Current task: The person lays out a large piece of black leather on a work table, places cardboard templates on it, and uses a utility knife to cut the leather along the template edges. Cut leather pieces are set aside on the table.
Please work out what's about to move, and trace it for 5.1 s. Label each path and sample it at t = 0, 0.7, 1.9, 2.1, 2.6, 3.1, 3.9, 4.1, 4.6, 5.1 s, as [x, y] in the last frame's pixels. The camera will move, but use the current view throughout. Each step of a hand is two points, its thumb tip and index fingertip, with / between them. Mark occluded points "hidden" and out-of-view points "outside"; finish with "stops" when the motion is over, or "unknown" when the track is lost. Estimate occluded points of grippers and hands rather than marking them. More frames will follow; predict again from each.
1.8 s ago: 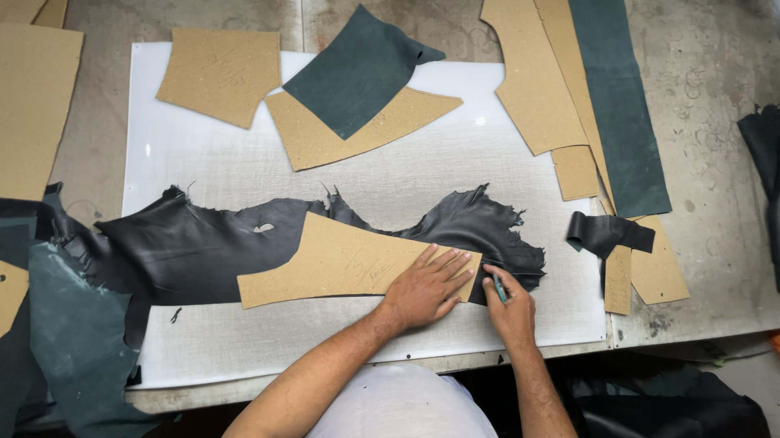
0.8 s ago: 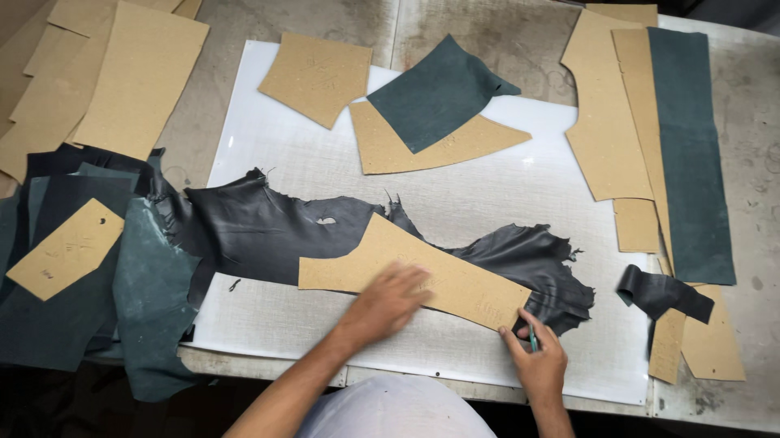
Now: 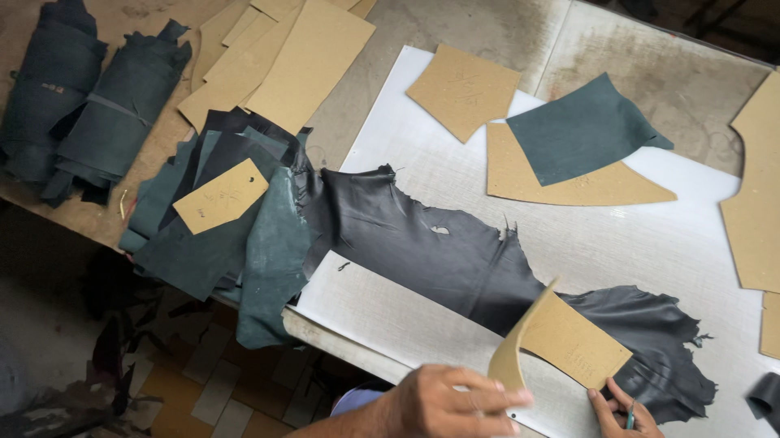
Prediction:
teal utility knife: [630, 419] [608, 410] [604, 411] [601, 408] [439, 262] [399, 202] [433, 223] [448, 222] [487, 219] [498, 271]
long curved cardboard template: [546, 331] [500, 291] [486, 293] [489, 291] [485, 291] [474, 278] [484, 286] [485, 282] [494, 281] [483, 278]
left hand: [493, 405]/[493, 404] [384, 279]/[393, 260] [385, 283]/[395, 269] [384, 281]/[394, 265] [451, 329]/[440, 293] [449, 322]/[437, 288] [451, 319]/[440, 290] [450, 317]/[440, 285] [463, 295]/[441, 258] [476, 301]/[466, 237]
right hand: [594, 383]/[607, 373] [574, 388]/[589, 369] [581, 395]/[596, 378] [583, 398]/[603, 377] [440, 270]/[431, 255] [395, 257]/[372, 256] [420, 254]/[412, 241] [466, 251]/[444, 238] [486, 221]/[479, 211] [509, 261]/[507, 255]

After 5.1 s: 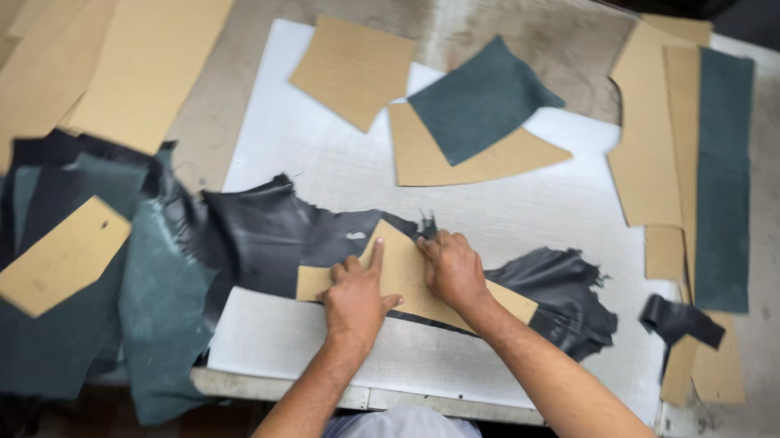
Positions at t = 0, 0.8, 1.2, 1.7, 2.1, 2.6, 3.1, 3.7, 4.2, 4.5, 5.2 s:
teal utility knife: [419, 269] [454, 362] [492, 363] [535, 363] [567, 363] [539, 333] [524, 402] hidden hidden hidden [544, 365]
long curved cardboard template: [407, 275] [421, 294] [422, 292] [419, 292] [420, 293] [436, 296] [441, 294] [362, 275] [362, 275] [362, 275] [422, 288]
thin black leather trimming: hidden hidden hidden [440, 337] [440, 337] [440, 337] [410, 331] [356, 297] [268, 317] [146, 230] outside
left hand: [403, 304]/[380, 239] [358, 294]/[379, 245] [366, 268]/[418, 252] [359, 274]/[422, 253] [424, 301]/[450, 274] [483, 335]/[525, 314] [458, 356]/[455, 331] [413, 316]/[406, 311] [219, 275]/[229, 285] outside [338, 314]/[329, 268]
right hand: [429, 253]/[426, 248] [444, 353]/[445, 338] [314, 320]/[312, 312] [490, 350]/[481, 338] [550, 372]/[561, 349] [530, 336]/[542, 321] [514, 414]/[522, 396] [427, 248]/[431, 236] [388, 210]/[392, 201] [388, 234]/[389, 226] [547, 341]/[548, 326]

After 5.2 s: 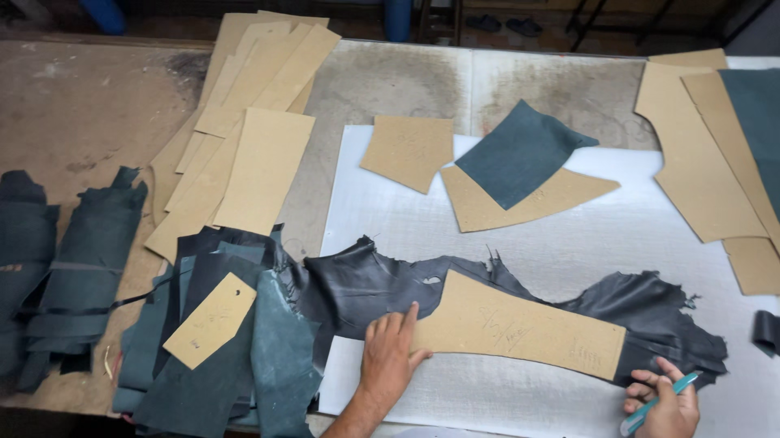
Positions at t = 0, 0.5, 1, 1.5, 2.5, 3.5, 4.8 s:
teal utility knife: [658, 403] [679, 402] [680, 406] [693, 416] [535, 336] [585, 362] [709, 334]
long curved cardboard template: [506, 324] [396, 178] [393, 185] stops
long curved leather panel, green on the back: hidden [504, 320] [504, 320] [521, 329] [469, 342] [398, 185] [413, 191]
ragged black leather offcut: hidden hidden hidden hidden [657, 334] [657, 334] [625, 318]
left hand: [431, 356]/[417, 313] [311, 260]/[304, 251] [408, 299]/[405, 285] [444, 328]/[427, 320] [399, 359]/[389, 345] [342, 239]/[348, 218] [542, 356]/[527, 358]
right hand: [654, 375]/[650, 358] [650, 367]/[646, 364] [654, 388]/[652, 382] [667, 397]/[660, 391] [516, 341]/[521, 328] [561, 351]/[557, 338] [673, 330]/[668, 318]

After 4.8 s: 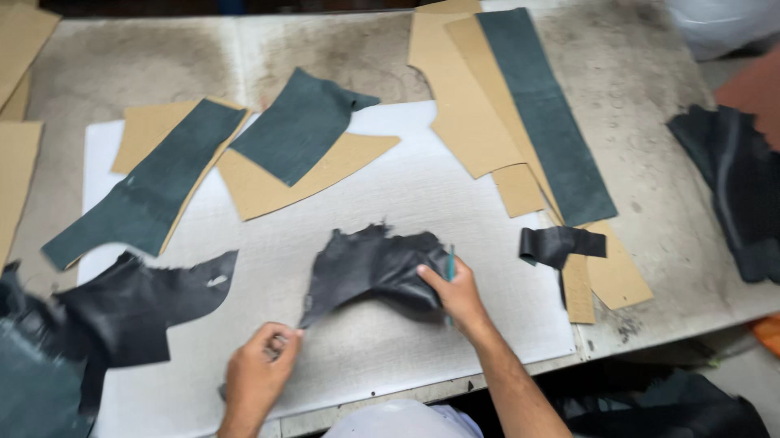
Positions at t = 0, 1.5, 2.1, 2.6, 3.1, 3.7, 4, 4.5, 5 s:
teal utility knife: [451, 264] [488, 306] [599, 320] [663, 331] [590, 303] [452, 275] [469, 283] [454, 275] [463, 269]
ragged black leather offcut: [380, 270] [426, 302] [398, 295] stops
small rectangular cardboard template: [578, 290] [578, 290] [578, 287] [632, 285] [517, 279] [403, 300] [398, 294] [398, 291] [385, 295]
left hand: [298, 332]/[289, 337] [388, 308]/[363, 268] [345, 296]/[333, 266] [358, 297]/[337, 268] [337, 296]/[322, 272] [394, 341]/[382, 315] [392, 335]/[377, 310] [397, 337]/[378, 309] [420, 358]/[386, 313]
right hand: [420, 269]/[425, 258] [485, 308]/[473, 292] [570, 316]/[602, 317] [661, 300]/[665, 303] [562, 294]/[566, 289] [432, 286]/[434, 269] [447, 285]/[448, 275] [448, 280]/[447, 265] [372, 298]/[351, 284]

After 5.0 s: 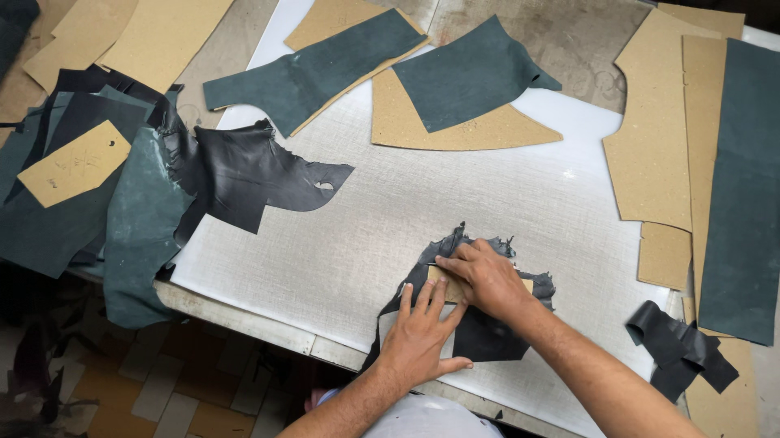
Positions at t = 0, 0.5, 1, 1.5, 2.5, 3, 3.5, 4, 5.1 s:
teal utility knife: [561, 307] [575, 306] [535, 305] [526, 351] [418, 335] [476, 360] [536, 386] [629, 407] [574, 317]
ragged black leather offcut: [481, 310] [481, 310] [481, 310] [481, 310] [481, 310] [481, 310] [537, 260] outside hidden
small rectangular cardboard template: [469, 287] [488, 290] [500, 291] [501, 292] [484, 294] [504, 292] [456, 344] stops
left hand: [470, 367]/[457, 303] [459, 322]/[457, 297] [457, 300]/[522, 290] [460, 299]/[520, 289] [456, 280]/[514, 292] [454, 287]/[516, 291] [482, 265]/[521, 263] outside [450, 307]/[435, 309]
right hand: [452, 282]/[439, 258] [561, 308]/[556, 284] [530, 310]/[538, 294] [522, 348]/[528, 330] [415, 343]/[420, 318] [463, 316]/[447, 302] [544, 388]/[531, 369] [607, 389]/[611, 382] [539, 308]/[547, 289]

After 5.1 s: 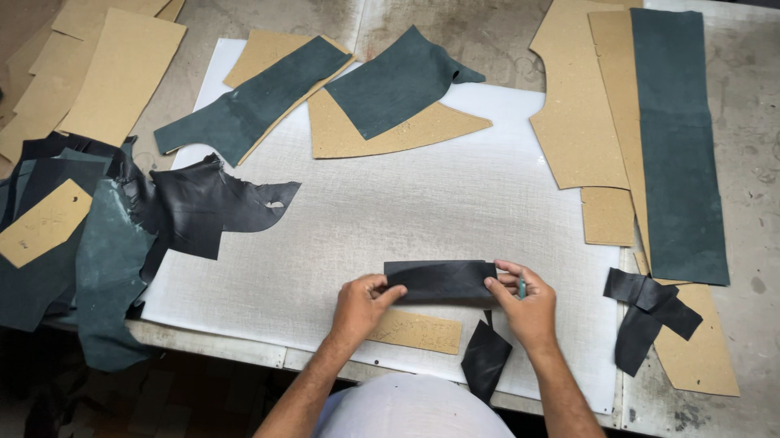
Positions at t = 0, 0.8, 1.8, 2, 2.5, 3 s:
teal utility knife: [522, 286] [719, 341] [506, 277] [498, 269] [754, 334] [676, 328]
small rectangular cardboard template: [412, 331] [412, 331] [412, 331] [412, 331] [418, 328] [490, 304]
bunch of small leather strips: [653, 299] [649, 300] [441, 273] [438, 272] [692, 286] [755, 287]
oblong black leather piece: [635, 342] [635, 342] [635, 342] [635, 342] [635, 342] [643, 324]
left hand: [406, 297]/[394, 302] [393, 282]/[383, 281] [400, 276]/[397, 254] [413, 284]/[386, 245] [404, 331]/[401, 293] [470, 299]/[474, 289]
right hand: [489, 284]/[495, 264] [682, 324]/[712, 327] [479, 278]/[494, 261] [470, 272]/[489, 253] [710, 301]/[724, 299] [640, 318]/[662, 323]

